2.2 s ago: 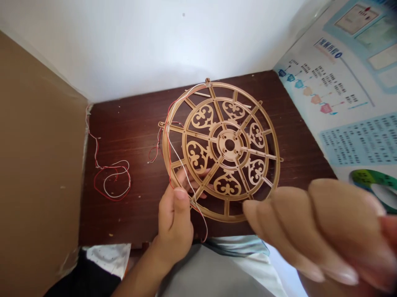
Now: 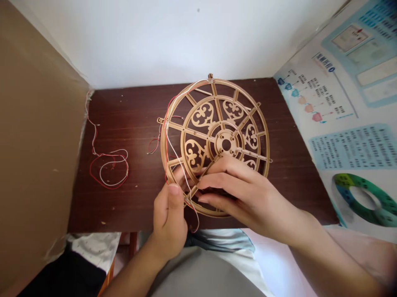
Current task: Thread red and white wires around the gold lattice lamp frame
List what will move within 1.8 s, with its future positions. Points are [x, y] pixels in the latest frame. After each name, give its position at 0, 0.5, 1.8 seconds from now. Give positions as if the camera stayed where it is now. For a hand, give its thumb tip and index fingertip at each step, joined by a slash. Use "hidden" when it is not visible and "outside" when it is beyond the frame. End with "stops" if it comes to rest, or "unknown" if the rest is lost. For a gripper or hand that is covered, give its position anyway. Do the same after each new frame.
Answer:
gold lattice lamp frame: [219, 147] [226, 153] [228, 153]
red and white wires: [167, 134] [177, 138] [177, 138]
left hand: [172, 183]/[192, 161] [179, 185]/[196, 163] [181, 186]/[198, 166]
right hand: [202, 197]/[199, 191] [195, 198]/[197, 202] [220, 196]/[224, 192]

